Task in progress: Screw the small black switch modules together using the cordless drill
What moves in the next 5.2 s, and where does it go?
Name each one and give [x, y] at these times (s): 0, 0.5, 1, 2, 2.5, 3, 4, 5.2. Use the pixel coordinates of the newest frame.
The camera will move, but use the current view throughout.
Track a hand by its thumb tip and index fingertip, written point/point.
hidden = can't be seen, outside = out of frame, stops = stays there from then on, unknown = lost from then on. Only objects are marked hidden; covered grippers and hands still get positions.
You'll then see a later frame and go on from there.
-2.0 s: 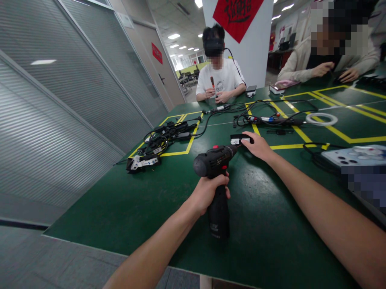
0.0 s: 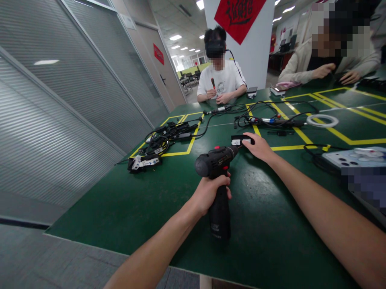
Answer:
black cordless drill: [218, 177] [218, 178] [217, 177] [220, 179] [219, 181] [241, 193] [248, 209] [248, 210]
left hand: [231, 179]/[231, 177] [231, 180]/[231, 177] [231, 179]/[231, 177] [233, 179]/[234, 175] [234, 181]/[235, 175] [246, 209]/[245, 197] [249, 234]/[257, 193] [242, 153]/[241, 143]
right hand: [244, 141]/[243, 134] [244, 141]/[243, 134] [244, 141]/[243, 134] [244, 141]/[243, 134] [243, 143]/[243, 133] [250, 133]/[245, 133] [249, 138]/[247, 135] [238, 135]/[235, 134]

